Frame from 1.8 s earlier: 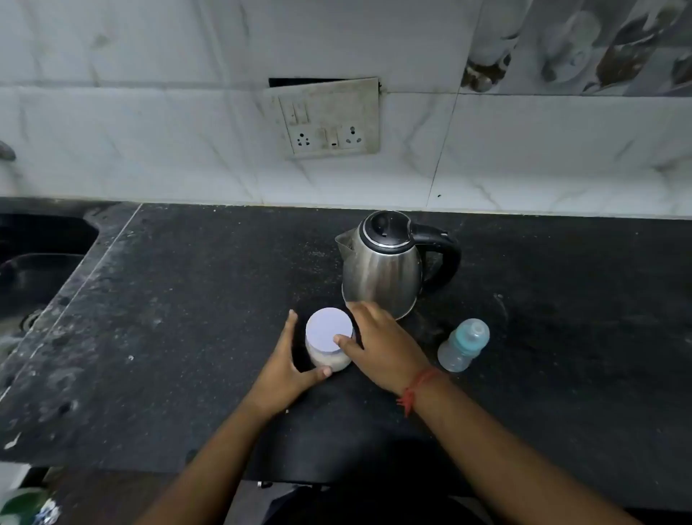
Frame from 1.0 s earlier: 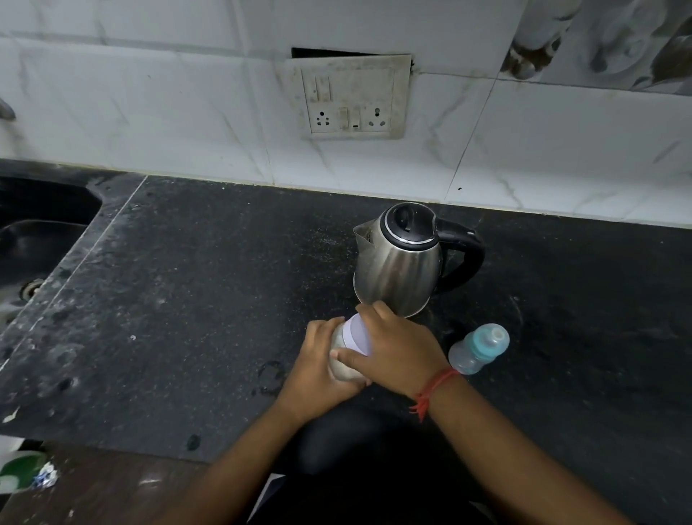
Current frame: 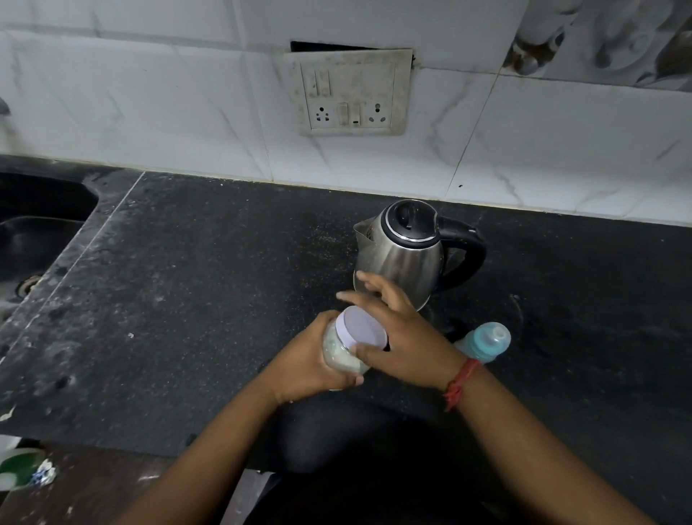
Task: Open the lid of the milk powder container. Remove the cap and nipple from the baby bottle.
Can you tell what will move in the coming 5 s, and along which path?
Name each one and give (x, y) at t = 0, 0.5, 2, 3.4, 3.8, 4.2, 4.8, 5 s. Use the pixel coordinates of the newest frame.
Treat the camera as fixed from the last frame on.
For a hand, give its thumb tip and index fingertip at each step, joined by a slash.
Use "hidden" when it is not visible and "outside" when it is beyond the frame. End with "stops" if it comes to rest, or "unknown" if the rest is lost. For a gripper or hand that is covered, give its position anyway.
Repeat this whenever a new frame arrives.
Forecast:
glass jar of milk powder: (346, 350) (343, 346) (306, 334) stops
lavender jar lid: (361, 329) (359, 326) (364, 342) (394, 353) stops
clear baby bottle: (469, 351) (469, 351) (469, 351) (469, 351) (454, 360) (447, 364) (419, 360) (406, 350)
clear bottle cap: (494, 336) (494, 336) (494, 336) (494, 336) (495, 341) (499, 344) (512, 337) (508, 339)
bottle nipple with teal ring: (487, 342) (487, 342) (487, 342) hidden (481, 344) (478, 351) (449, 340) (433, 333)
left hand: (361, 382)/(351, 316) (360, 378)/(350, 317) (323, 370)/(299, 313) (426, 352)/(413, 292) (459, 381)/(439, 320) (478, 389)/(456, 343) (453, 378)/(442, 340) (436, 370)/(431, 330)
right hand: (353, 348)/(340, 296) (346, 340)/(358, 292) (365, 370)/(381, 353) (469, 335)/(486, 307) (475, 355)/(485, 336) (477, 337)/(477, 342) (497, 321)/(491, 324) (489, 340)/(500, 326)

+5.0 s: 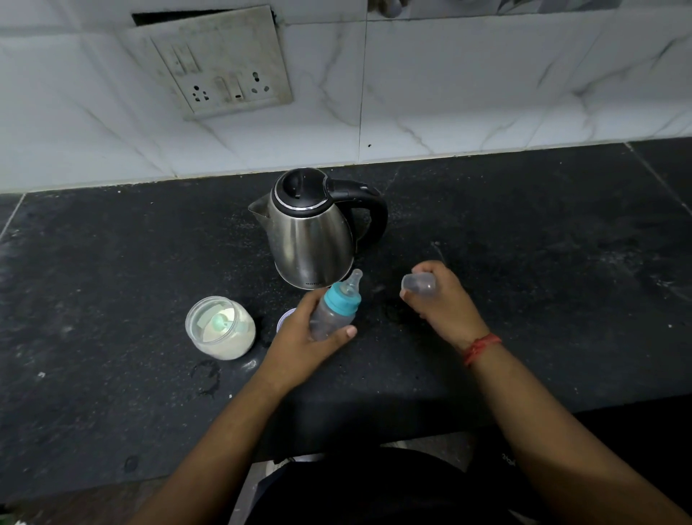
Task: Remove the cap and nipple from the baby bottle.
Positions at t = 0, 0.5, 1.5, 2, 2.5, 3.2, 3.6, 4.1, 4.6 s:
clear baby bottle: (329, 318) (327, 319) (350, 315) (336, 311) (335, 315) (328, 317) (326, 317) (323, 315) (332, 300)
clear bottle cap: (418, 285) (430, 308) stops
bottle nipple with teal ring: (344, 296) (341, 296) (364, 283) (342, 266) (337, 270) (332, 274) (329, 274) (359, 245) (389, 298)
left hand: (352, 330)/(340, 293) (353, 328)/(339, 291) (369, 328)/(369, 309) (361, 311)/(355, 282) (360, 316)/(359, 288) (350, 315)/(348, 289) (349, 317)/(347, 287) (349, 309)/(336, 282) (354, 312)/(337, 282)
right hand: (402, 290)/(411, 274) (426, 322)/(432, 288) (335, 307)/(341, 291) (331, 283)/(340, 249) (341, 277)/(341, 235) (349, 273)/(349, 236) (344, 279)/(339, 246) (356, 258)/(352, 238) (383, 309)/(391, 284)

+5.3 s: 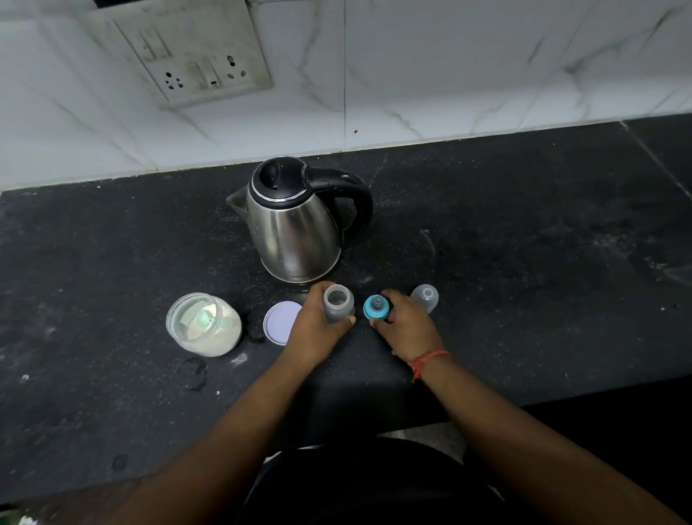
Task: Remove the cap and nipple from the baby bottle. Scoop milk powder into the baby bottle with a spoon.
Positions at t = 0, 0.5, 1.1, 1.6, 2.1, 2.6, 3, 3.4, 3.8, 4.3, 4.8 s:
glass jar of milk powder: (204, 325) (204, 325) (204, 325) (200, 325) (226, 323) (235, 311) (239, 306) (237, 305) stops
clear baby bottle: (338, 304) (325, 311) stops
pale green measuring scoop: (203, 318) (203, 318) (203, 318) (200, 320) (216, 311) (233, 301) (248, 292) (244, 292) (248, 299) (253, 311) (256, 288)
left hand: (351, 323)/(337, 292) (310, 305)/(282, 261) (182, 330)/(144, 288) (222, 345)/(188, 295) (253, 345)/(226, 289) (269, 330)/(238, 279) (270, 324)/(228, 274) (265, 322)/(226, 274) (266, 322)/(229, 272) (267, 325)/(227, 270) (261, 323)/(219, 271)
right hand: (372, 320)/(380, 292) (381, 293)/(393, 264) (247, 318)/(229, 291) (212, 310)/(219, 302) (236, 314)/(243, 299) (248, 310)/(258, 293) (252, 292)/(259, 287) (253, 294)/(259, 289) (251, 294)/(259, 291) (250, 302)/(256, 301) (265, 277)/(273, 280)

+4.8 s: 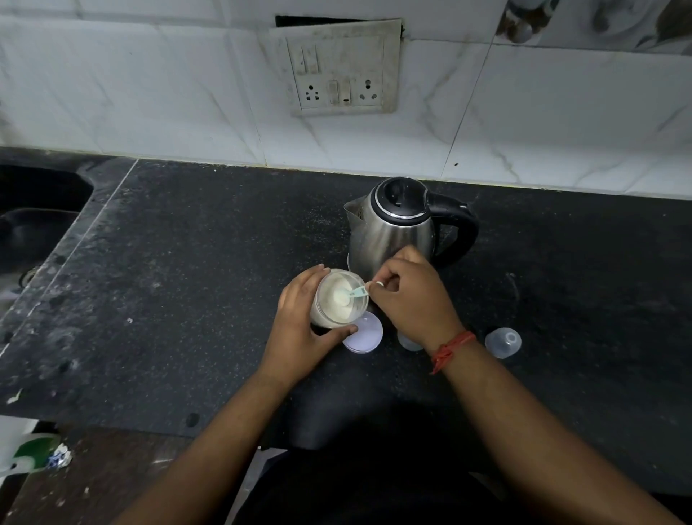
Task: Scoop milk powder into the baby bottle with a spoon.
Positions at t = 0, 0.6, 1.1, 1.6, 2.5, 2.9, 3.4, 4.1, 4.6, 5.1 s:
glass jar of milk powder: (338, 300) (332, 297) (320, 297) (305, 307) stops
clear baby bottle: (410, 339) (410, 339) (410, 339) (410, 339) (410, 339) (410, 339) (430, 328) (408, 311) (396, 304) (394, 299)
pale green measuring scoop: (356, 292) (353, 288) (342, 283) (335, 284) (366, 270) (453, 276) (475, 303) (444, 303) (426, 297) (419, 295)
left hand: (357, 326)/(328, 269) (352, 321)/(322, 267) (342, 318)/(309, 267) (322, 326)/(299, 283) (332, 300)/(302, 248) (405, 321)/(392, 274) (430, 346)/(425, 306) (416, 328)/(407, 289) (407, 319)/(395, 285) (405, 315)/(394, 279)
right hand: (370, 284)/(377, 289) (366, 281)/(377, 289) (362, 276)/(367, 285) (358, 279)/(362, 289) (392, 272)/(394, 277) (474, 281)/(477, 286) (494, 307)/(496, 312) (467, 302)/(468, 309) (436, 298)/(444, 306) (433, 294)/(440, 302)

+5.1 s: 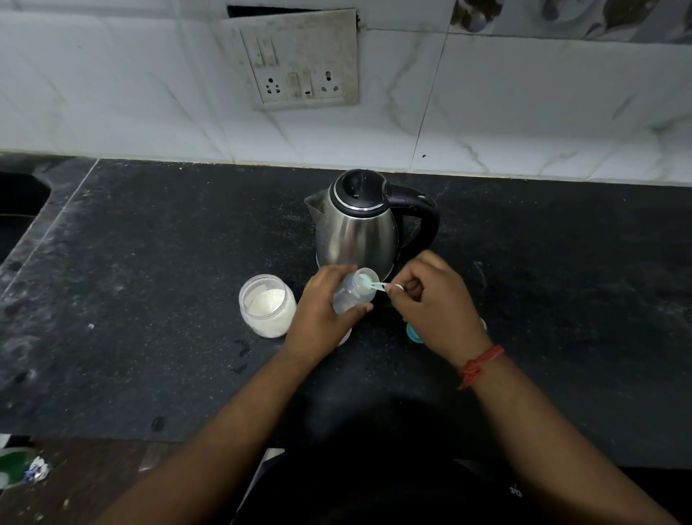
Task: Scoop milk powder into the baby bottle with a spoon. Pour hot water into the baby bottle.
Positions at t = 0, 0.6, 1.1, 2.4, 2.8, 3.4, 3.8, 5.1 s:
clear baby bottle: (355, 291) (364, 295) (376, 302) (365, 319) (365, 319) (365, 319) (365, 319) (379, 308)
pale green measuring scoop: (376, 286) (388, 291) (415, 271) (321, 265) (271, 299) (276, 295) stops
left hand: (369, 307)/(357, 271) (378, 311)/(366, 275) (385, 317)/(376, 285) (260, 285)/(241, 253) (264, 325)/(242, 275) (272, 304)/(247, 251) (336, 307)/(323, 259) (384, 322)/(383, 290)
right hand: (392, 284)/(398, 292) (403, 290)/(411, 296) (442, 277)/(446, 285) (345, 270)/(348, 276) (273, 292)/(283, 291) (270, 273)/(283, 272) (369, 250)/(376, 251) (411, 251)/(414, 235)

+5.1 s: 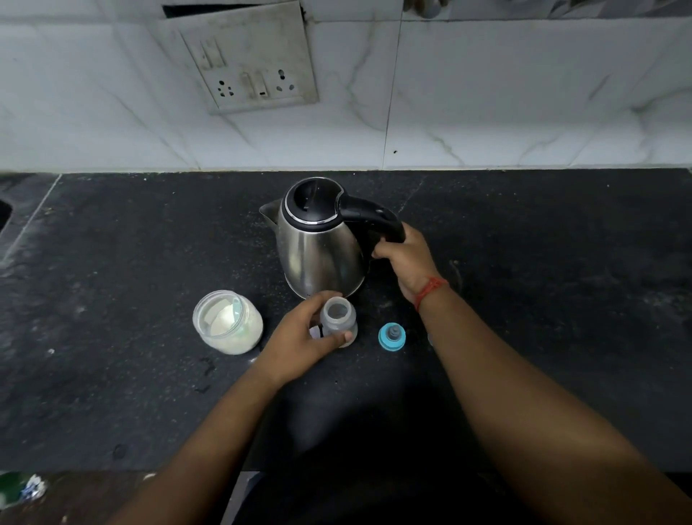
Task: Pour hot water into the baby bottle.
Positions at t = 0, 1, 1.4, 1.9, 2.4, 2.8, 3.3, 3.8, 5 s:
clear baby bottle: (338, 322) (271, 270) (236, 273) (218, 283) (244, 293) (263, 295) (272, 289) (271, 278) (267, 279)
steel electric kettle: (321, 239) (386, 242) (350, 306) (326, 338) (352, 338) (375, 330) (385, 315) (379, 300) (371, 294)
left hand: (348, 335)/(345, 300) (297, 273)/(284, 234) (271, 279)/(255, 235) (255, 290)/(236, 240) (276, 304)/(256, 259) (296, 304)/(268, 272) (301, 298)/(275, 261) (297, 289)/(272, 248) (298, 287)/(264, 254)
right hand: (375, 256)/(375, 240) (470, 261)/(494, 247) (449, 301)/(460, 275) (426, 309)/(451, 310) (441, 308)/(468, 289) (458, 294)/(472, 267) (463, 276)/(475, 255) (453, 258)/(458, 237) (447, 252)/(452, 226)

